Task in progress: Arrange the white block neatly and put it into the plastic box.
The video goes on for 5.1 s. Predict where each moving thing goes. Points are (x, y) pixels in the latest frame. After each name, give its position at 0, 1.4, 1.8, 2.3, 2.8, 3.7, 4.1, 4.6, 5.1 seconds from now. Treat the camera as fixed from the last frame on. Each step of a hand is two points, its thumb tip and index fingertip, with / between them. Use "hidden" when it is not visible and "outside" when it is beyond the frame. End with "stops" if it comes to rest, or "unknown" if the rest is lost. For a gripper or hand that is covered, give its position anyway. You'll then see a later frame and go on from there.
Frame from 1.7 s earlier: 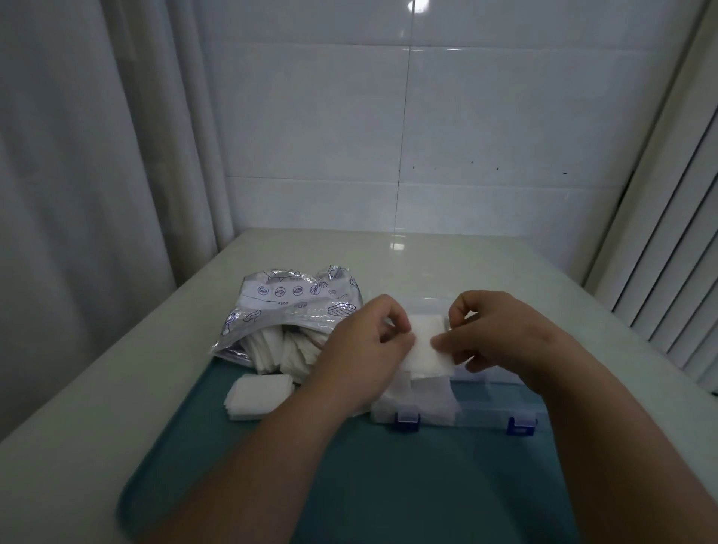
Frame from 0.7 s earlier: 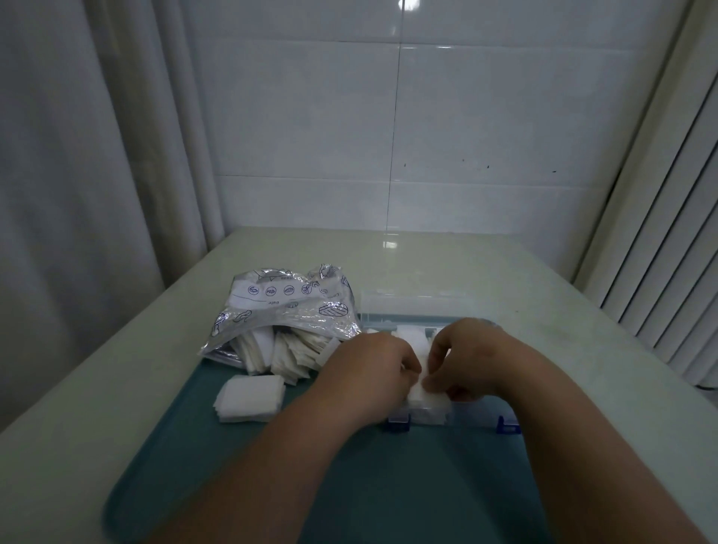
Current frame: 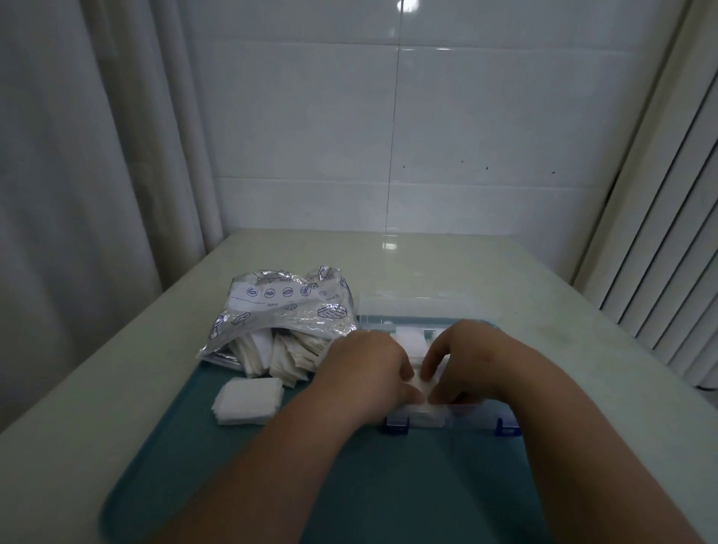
stack of white cotton pads: (248, 400) (248, 400) (253, 405) (263, 404) (388, 327) (471, 360) (470, 369) (469, 390) (467, 398)
left hand: (426, 389)/(414, 365) (263, 355)/(279, 361) (239, 390)/(260, 378) (251, 403)/(250, 397) (382, 325)/(374, 331) (453, 343)/(448, 340) (451, 354)/(456, 355) (460, 380)/(457, 362) (459, 379)/(453, 371)
right hand: (425, 396)/(416, 377) (390, 337)/(391, 345) (386, 344)/(385, 353) (391, 333)/(394, 341) (431, 297)/(424, 306) (468, 353)/(474, 346) (472, 374)/(472, 363) (471, 391)/(465, 379) (469, 390)/(469, 382)

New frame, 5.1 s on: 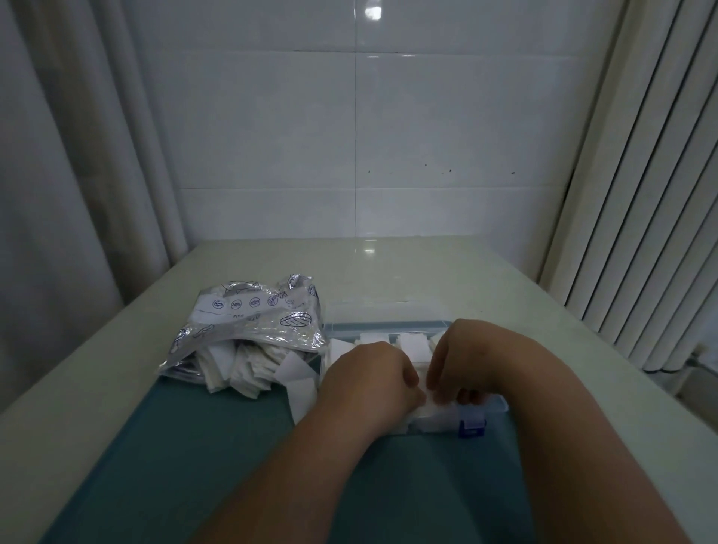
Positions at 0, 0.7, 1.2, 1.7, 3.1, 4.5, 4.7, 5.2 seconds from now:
stack of white cotton pads: hidden hidden hidden (256, 361) (354, 340) (356, 352) (356, 351) (365, 334)
small bunch of white cotton pads: hidden hidden hidden hidden hidden (228, 375) (228, 369) (266, 318)
left hand: (422, 383)/(417, 375) (264, 341)/(304, 335) (236, 371)/(258, 357) (257, 362)/(266, 351) (343, 324)/(327, 310) (222, 376)/(211, 367) (225, 369)/(207, 377) (271, 322)/(253, 284)
right hand: (433, 393)/(434, 385) (393, 345)/(386, 348) (375, 344)/(377, 344) (371, 343)/(374, 343) (361, 342)/(378, 333) (365, 353)/(377, 345) (364, 353)/(375, 345) (369, 336)/(373, 319)

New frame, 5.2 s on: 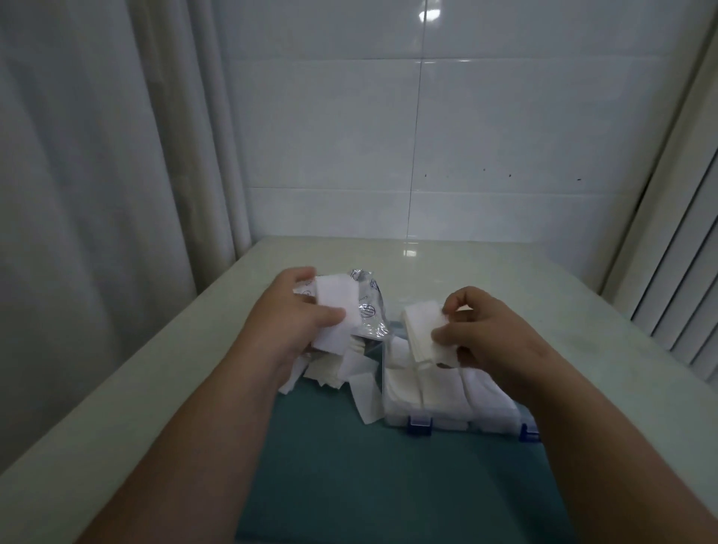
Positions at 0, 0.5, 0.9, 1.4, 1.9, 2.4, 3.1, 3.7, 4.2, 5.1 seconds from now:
stack of white cotton pads: (429, 333) (412, 350) (421, 339) (415, 335) (416, 318) (401, 314) (401, 354) (399, 345) (400, 336) (390, 317)
small bunch of white cotton pads: (337, 311) (374, 309) (383, 308) hidden hidden hidden hidden hidden hidden hidden
left hand: (342, 314)/(326, 278) (377, 314)/(376, 312) (374, 309)/(382, 309) (387, 302)/(396, 310) (388, 311)/(403, 314) (387, 318)/(392, 304) (381, 316)/(389, 332) (379, 313)/(384, 330) (379, 294)/(396, 312) (387, 309)/(380, 285)
right hand: (433, 335)/(437, 319) (418, 348)/(406, 341) (426, 338)/(415, 332) (422, 339)/(412, 331) (422, 314)/(427, 304) (410, 324)/(415, 295) (396, 368)/(406, 336) (399, 364)/(409, 320) (397, 356)/(413, 322) (433, 302)/(427, 305)

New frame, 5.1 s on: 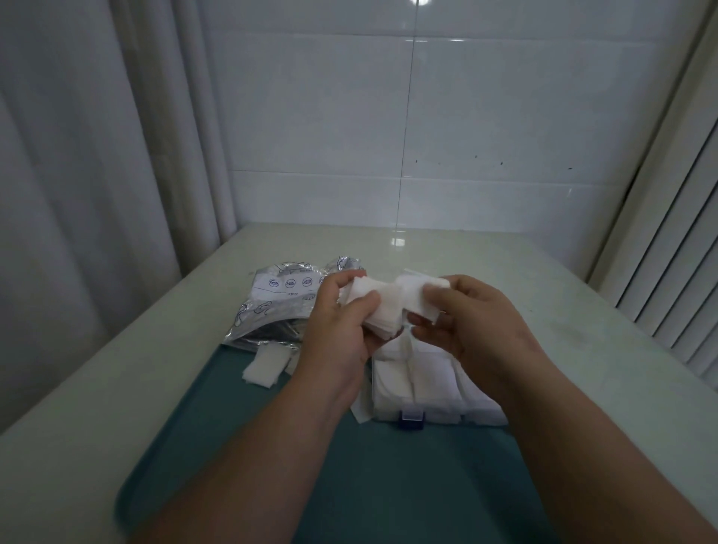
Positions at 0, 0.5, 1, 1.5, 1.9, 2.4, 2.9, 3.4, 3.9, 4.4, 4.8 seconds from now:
stack of white cotton pads: (381, 305) (394, 308) (400, 307) (398, 336) (391, 325) (367, 299) (392, 319) (390, 324) (386, 308) (440, 306) (531, 348)
left hand: (378, 297)/(371, 272) (400, 315)/(386, 297) (389, 300)/(398, 297) (381, 295)/(387, 308) (372, 278)/(386, 290) (389, 298)/(379, 271) (416, 324)/(412, 291) (417, 333)/(418, 296) (392, 309)/(391, 293) (422, 302)/(428, 305) (509, 325)/(499, 304)
right hand: (427, 289)/(421, 293) (403, 303)/(409, 299) (407, 300)/(432, 287) (385, 356)/(392, 332) (402, 332)/(416, 305) (409, 314)/(432, 299) (377, 356)/(384, 251) (373, 362)/(376, 251) (419, 298)/(422, 277) (453, 298)/(464, 292) (528, 329)/(539, 329)

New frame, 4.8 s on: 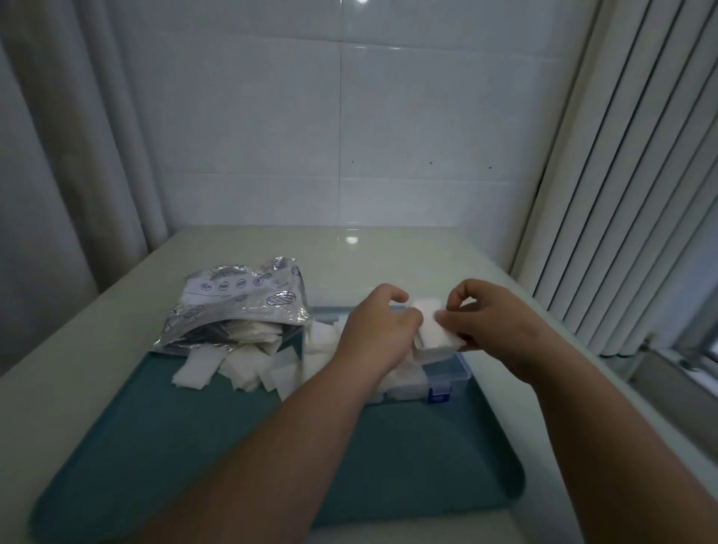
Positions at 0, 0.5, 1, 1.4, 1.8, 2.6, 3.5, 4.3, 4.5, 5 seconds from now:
stack of white cotton pads: (433, 330) (445, 355) (446, 371) (443, 369) (440, 367) (434, 363) (434, 363) (434, 363) (434, 363) hidden
loose bunch of white cotton pads: (246, 367) (246, 367) (246, 367) (246, 367) (246, 367) (241, 368) (242, 362) (197, 398) (210, 382) (248, 327)
thin white cotton sheets: (284, 374) (284, 374) (284, 374) (284, 374) (284, 374) (263, 379) (268, 380) (262, 359) (265, 352) (310, 300)
left hand: (417, 311)/(411, 293) (420, 340)/(419, 332) (439, 357)/(427, 345) (421, 346)/(421, 339) (306, 317)/(308, 314) (255, 373)/(239, 359) (247, 368)/(257, 338) (215, 408)/(189, 413) (228, 396)/(225, 359) (259, 326)/(269, 298)
right hand: (435, 314)/(444, 313) (437, 326)/(438, 328) (447, 350)/(441, 348) (448, 339)/(444, 339) (351, 310)/(347, 309) (287, 379)/(268, 340) (288, 360)/(275, 361) (281, 343)/(288, 345) (287, 341)/(292, 340) (324, 307)/(322, 302)

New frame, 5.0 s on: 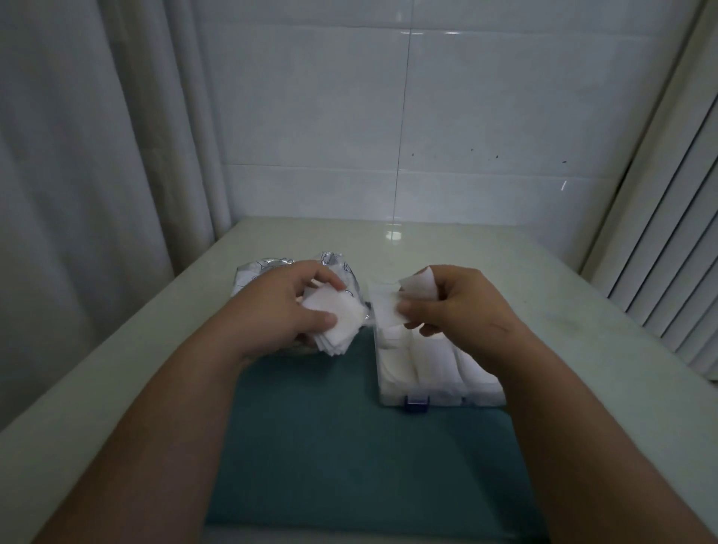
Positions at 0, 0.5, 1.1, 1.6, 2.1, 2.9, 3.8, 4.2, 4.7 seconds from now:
loose bunch of white cotton pads: (335, 319) (367, 327) (355, 306) (378, 328) (377, 319) (385, 325) (378, 317) (382, 317) (386, 308)
thin white cotton sheets: (404, 295) (406, 319) (445, 272) (412, 297) (422, 286) (409, 301) (395, 306) (391, 316) hidden
left hand: (334, 318)/(346, 290) (367, 329)/(373, 303) (344, 304)/(346, 276) (373, 311)/(372, 280) (369, 320)/(368, 270) (382, 304)/(382, 276) (373, 308)/(367, 271) (380, 309)/(375, 274) (379, 305)/(375, 270)
right hand: (401, 303)/(399, 298) (402, 321)/(397, 320) (438, 272)/(433, 265) (398, 298)/(390, 299) (426, 286)/(416, 283) (395, 294)/(398, 292) (401, 298)/(391, 301) (389, 304)/(405, 296) (391, 307)/(398, 302)

